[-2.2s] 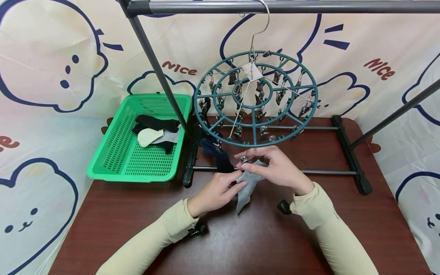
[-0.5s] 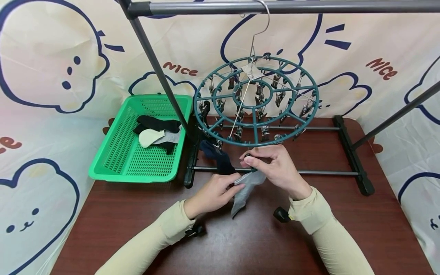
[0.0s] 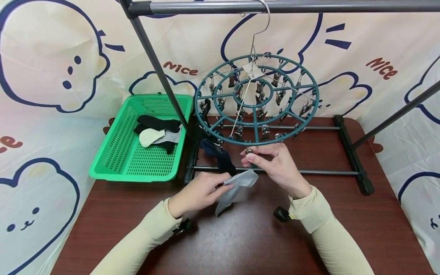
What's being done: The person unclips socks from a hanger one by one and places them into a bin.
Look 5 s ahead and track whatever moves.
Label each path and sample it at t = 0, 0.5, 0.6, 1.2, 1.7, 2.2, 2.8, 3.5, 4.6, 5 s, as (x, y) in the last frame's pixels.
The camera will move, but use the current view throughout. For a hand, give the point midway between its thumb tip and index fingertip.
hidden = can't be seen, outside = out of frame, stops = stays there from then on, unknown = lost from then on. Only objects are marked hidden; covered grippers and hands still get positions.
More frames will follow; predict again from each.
light gray sock: (234, 189) (217, 178) (213, 174) (171, 136) (144, 118) (136, 112) (137, 104) (169, 119) (175, 125) (176, 125)
left hand: (227, 188) (209, 177) (205, 173) (157, 129) (128, 104) (118, 98) (123, 95) (158, 118) (167, 132) (166, 132)

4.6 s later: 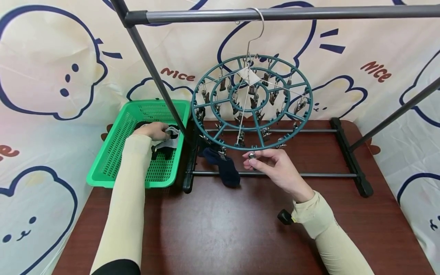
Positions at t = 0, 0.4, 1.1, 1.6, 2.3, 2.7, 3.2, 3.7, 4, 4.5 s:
light gray sock: (170, 131) (171, 131) (169, 131) (150, 129) stops
navy blue sock: (224, 165) (224, 165) (224, 165) (224, 165) (224, 166) (238, 173) stops
left hand: (164, 136) (164, 137) (163, 134) (167, 125) (206, 161) (220, 174) (226, 180) (227, 181) (228, 183) (233, 177)
right hand: (243, 159) (243, 159) (243, 158) (243, 158) (249, 157) (256, 156) (263, 147) (262, 156) (244, 157) (237, 156)

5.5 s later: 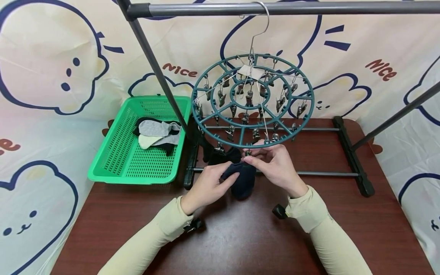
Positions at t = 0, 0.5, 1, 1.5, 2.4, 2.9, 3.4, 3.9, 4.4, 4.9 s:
navy blue sock: (242, 179) (243, 180) (241, 182) (237, 184) (215, 168) (175, 142) (139, 115) (127, 106) (123, 103) (130, 105)
left hand: (231, 176) (233, 175) (234, 177) (231, 178) (204, 164) (162, 136) (126, 106) (112, 100) (107, 97) (116, 97)
right hand: (240, 154) (241, 156) (243, 153) (245, 151) (244, 150) (247, 151) stops

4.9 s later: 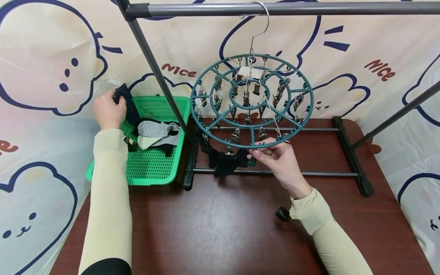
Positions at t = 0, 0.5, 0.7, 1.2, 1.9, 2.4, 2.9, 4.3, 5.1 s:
navy blue sock: (129, 105) (149, 107) (155, 110) (161, 118) (163, 123) (165, 125) (167, 126) (165, 128) (157, 127)
left hand: (115, 97) (142, 110) (149, 113) (157, 119) (163, 124) (167, 127) (166, 130) (169, 131) (181, 149)

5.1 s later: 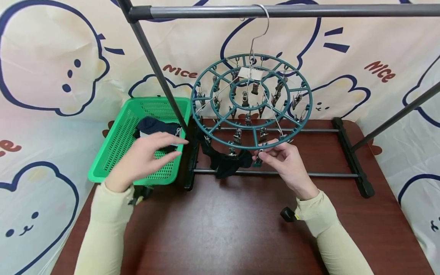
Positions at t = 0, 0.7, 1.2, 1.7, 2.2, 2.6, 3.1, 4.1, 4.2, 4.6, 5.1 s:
black sock: (232, 163) (232, 163) (247, 167) (250, 169) (250, 170) (247, 169) (247, 172) (249, 172) (249, 172) (249, 173) (250, 176)
left hand: (182, 149) (224, 160) (238, 167) (238, 168) (238, 169) (238, 169) (239, 170) (243, 170) (243, 170) (243, 170) (242, 175)
right hand: (254, 151) (264, 148) (271, 143) (278, 139) (267, 154) (245, 155) (242, 156) (242, 156) stops

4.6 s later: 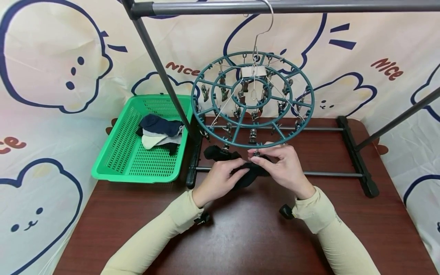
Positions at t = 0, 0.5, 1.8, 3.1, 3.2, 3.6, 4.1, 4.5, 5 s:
black sock: (252, 172) (253, 175) (220, 167) (156, 125) (153, 124) (143, 121) (138, 122) (135, 124) (141, 126)
left hand: (246, 169) (244, 174) (207, 165) (146, 124) (142, 123) (133, 118) (128, 119) (128, 119) (137, 122)

